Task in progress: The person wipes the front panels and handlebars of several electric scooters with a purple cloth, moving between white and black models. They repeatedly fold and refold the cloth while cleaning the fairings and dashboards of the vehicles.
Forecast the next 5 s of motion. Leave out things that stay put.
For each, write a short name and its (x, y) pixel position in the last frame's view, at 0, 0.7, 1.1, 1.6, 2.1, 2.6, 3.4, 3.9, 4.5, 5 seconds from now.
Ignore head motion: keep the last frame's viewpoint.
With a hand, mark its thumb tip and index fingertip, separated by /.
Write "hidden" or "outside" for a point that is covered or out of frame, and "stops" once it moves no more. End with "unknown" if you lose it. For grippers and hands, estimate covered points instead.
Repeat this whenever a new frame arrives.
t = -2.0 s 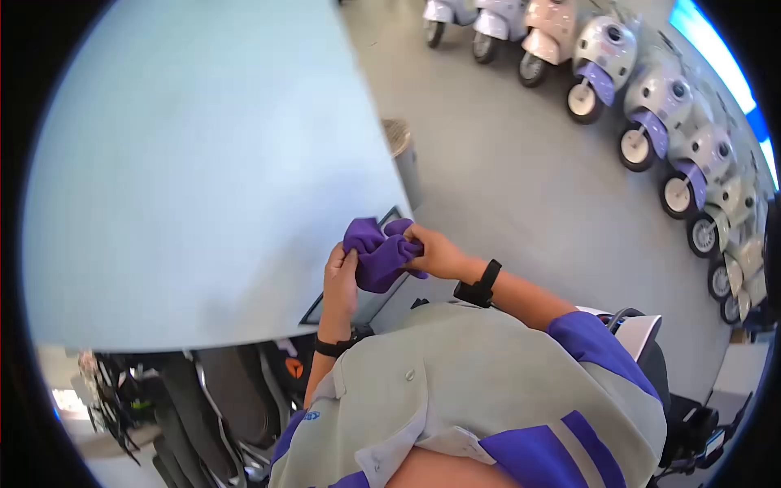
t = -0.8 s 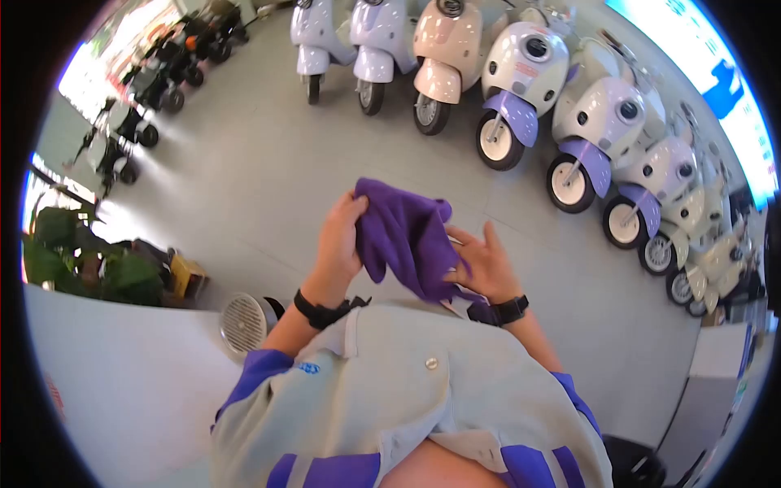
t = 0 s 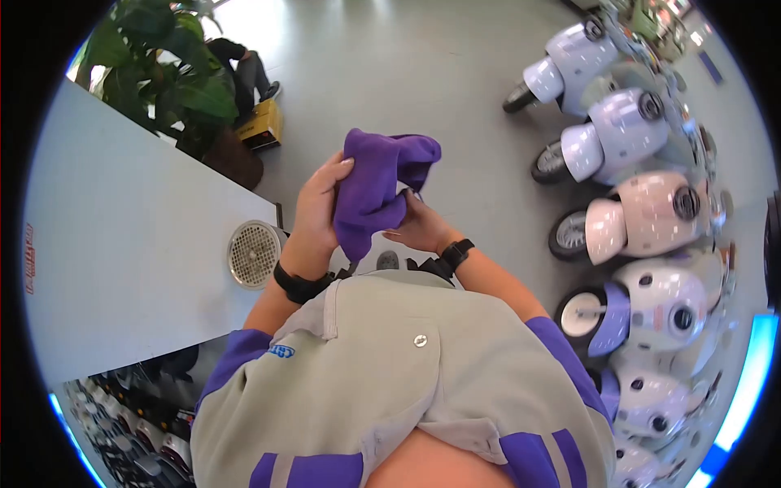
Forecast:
purple cleaning cloth: (376, 185) (456, 57) (533, 55) (603, 91) (636, 135) (646, 143) (637, 136) (631, 104) (635, 105) (609, 126)
left hand: (350, 161)/(372, 146) (430, 34)/(430, 28) (510, 32)/(517, 31) (586, 73)/(587, 73) (622, 120)/(619, 123) (632, 132)/(630, 136) (628, 118)/(625, 120) (640, 99)/(640, 101) (639, 100)/(640, 99) (605, 117)/(601, 119)
right hand: (408, 192)/(384, 196) (501, 75)/(492, 73) (571, 78)/(570, 84) (628, 115)/(622, 114) (652, 148)/(653, 149) (651, 140)/(657, 139) (644, 143)/(646, 142) (620, 112)/(624, 111) (621, 105)/(622, 103) (612, 131)/(610, 129)

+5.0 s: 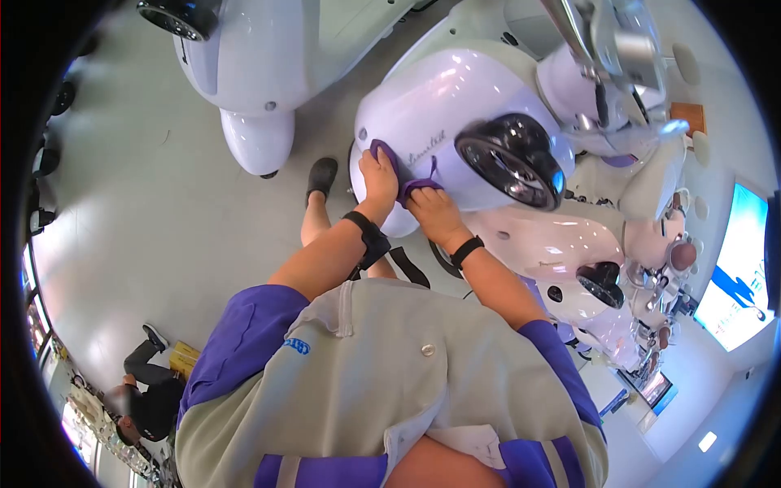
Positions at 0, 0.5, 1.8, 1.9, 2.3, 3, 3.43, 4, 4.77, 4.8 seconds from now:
purple cleaning cloth: (404, 179) (457, 198) (433, 110) (425, 108) (310, 21) outside hidden hidden hidden hidden
left hand: (384, 147)/(380, 150) (426, 174)/(421, 165) (439, 77)/(436, 56) (423, 91)/(417, 64) (273, 24)/(271, 0) outside unknown
right hand: (416, 210)/(410, 203) (481, 218)/(480, 212) (394, 149)/(406, 133) (395, 151)/(402, 135) (320, 41)/(326, 12) outside unknown

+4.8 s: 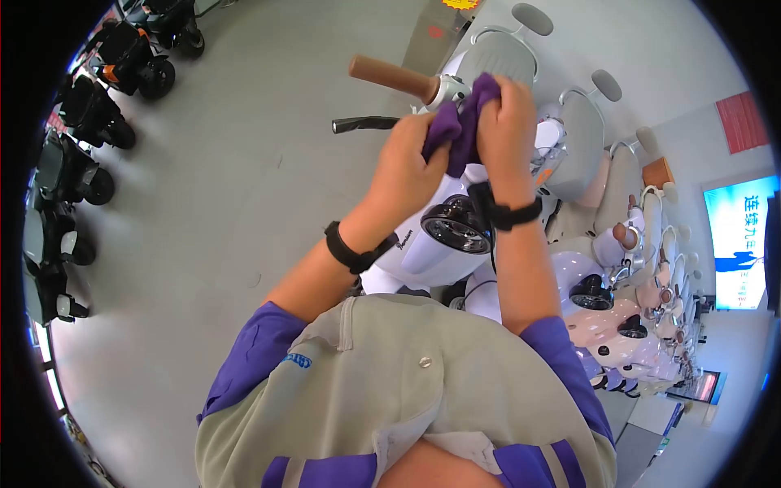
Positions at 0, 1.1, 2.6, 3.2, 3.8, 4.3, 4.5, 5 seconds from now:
purple cleaning cloth: (460, 124) (419, 165) (442, 282) (389, 259) (363, 199) (212, 94) (168, 92) (89, 125)
left hand: (440, 149)/(437, 121) (416, 200)/(415, 184) (424, 286)/(433, 273) (376, 254)/(383, 239) (334, 213)/(344, 198) (187, 91)/(191, 86) (142, 92)/(146, 92) (76, 140)/(76, 144)
right hand: (475, 99)/(474, 89) (424, 186)/(427, 184) (450, 280)/(460, 275) (397, 261)/(404, 258) (382, 204)/(387, 201) (243, 102)/(247, 98) (195, 83)/(199, 83) (103, 97)/(106, 96)

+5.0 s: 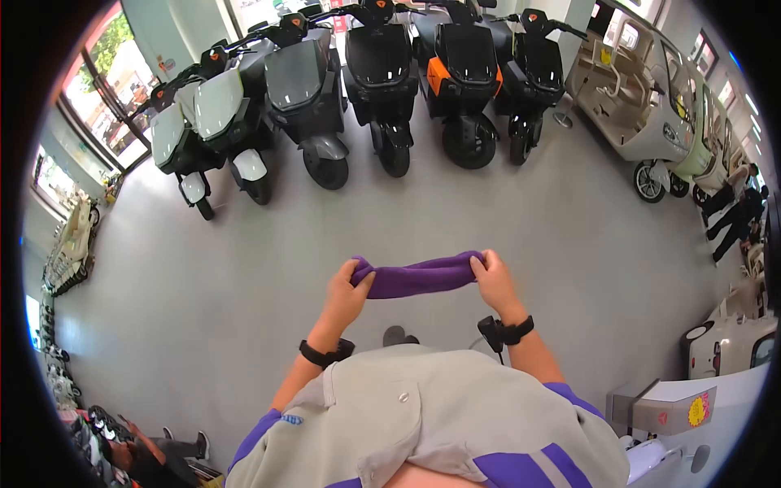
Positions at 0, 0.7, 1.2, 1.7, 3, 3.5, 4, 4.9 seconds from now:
purple cleaning cloth: (417, 277) (464, 101) (464, 50) (475, 42) (488, 40) (473, 28) (454, 21) (453, 36)
left hand: (374, 269)/(366, 261) (438, 81)/(439, 82) (439, 41)/(436, 41) (471, 41)/(472, 33) (489, 52)/(488, 44) (470, 35)/(467, 27) (452, 25)/(448, 21) (449, 43)/(440, 36)
right hand: (473, 259)/(478, 260) (495, 124)/(497, 120) (490, 52)/(492, 52) (479, 47)/(486, 42) (494, 42)/(493, 37) (478, 29)/(476, 23) (457, 22)/(454, 17) (453, 38)/(447, 34)

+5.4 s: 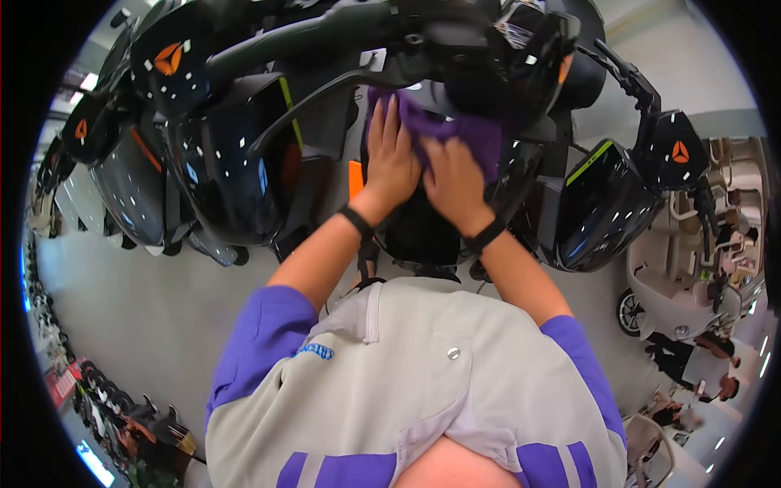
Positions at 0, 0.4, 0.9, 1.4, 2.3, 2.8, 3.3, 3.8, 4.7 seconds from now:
purple cleaning cloth: (432, 132) (520, 168) (508, 205) (463, 215) (390, 106) (390, 195) (449, 194) (569, 90) (580, 79)
left hand: (411, 153)/(408, 119) (503, 196)/(519, 172) (490, 231)/(511, 208) (445, 239)/(447, 212) (370, 135)/(367, 110) (375, 215)/(373, 186) (433, 217)/(439, 201) (555, 119)/(577, 90) (542, 100)/(565, 67)
right hand: (430, 171)/(425, 141) (515, 199)/(522, 181) (518, 217)/(523, 202) (474, 233)/(469, 218) (375, 143)/(358, 116) (398, 222)/(376, 208) (462, 223)/(453, 216) (540, 113)/(565, 95) (542, 105)/(565, 71)

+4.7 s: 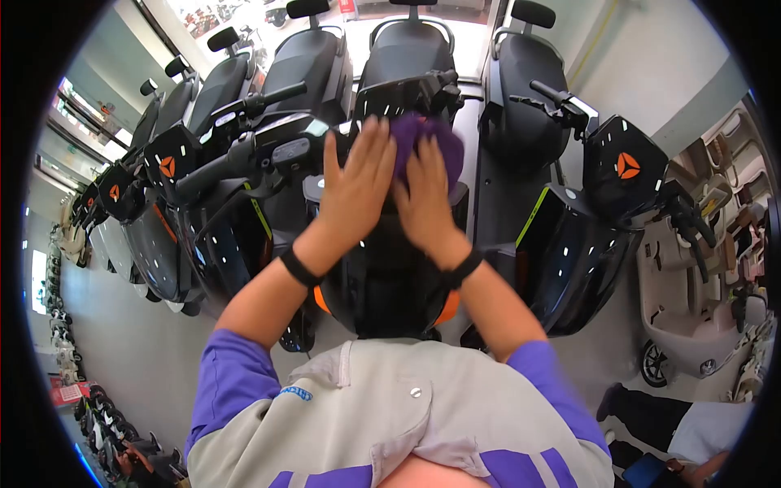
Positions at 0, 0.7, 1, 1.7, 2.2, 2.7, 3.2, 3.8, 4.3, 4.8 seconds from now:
purple cleaning cloth: (422, 142) (289, 133) (283, 142) (235, 171) (285, 172) (236, 191) (191, 222) (187, 174) (204, 170) (362, 237)
left hand: (381, 178)/(390, 140) (266, 184)/(264, 153) (265, 196)/(260, 164) (228, 233)/(213, 213) (276, 208)/(273, 180) (235, 228)/(229, 210) (189, 252)/(181, 235) (168, 186)/(165, 174) (201, 209)/(197, 192) (345, 265)/(347, 251)
right hand: (395, 180)/(409, 141) (296, 154)/(286, 132) (290, 158)/(282, 138) (231, 203)/(221, 194) (307, 158)/(295, 144) (251, 173)/(239, 165) (202, 200)/(191, 196) (213, 158)/(199, 151) (239, 158)/(213, 143) (380, 262)/(374, 234)

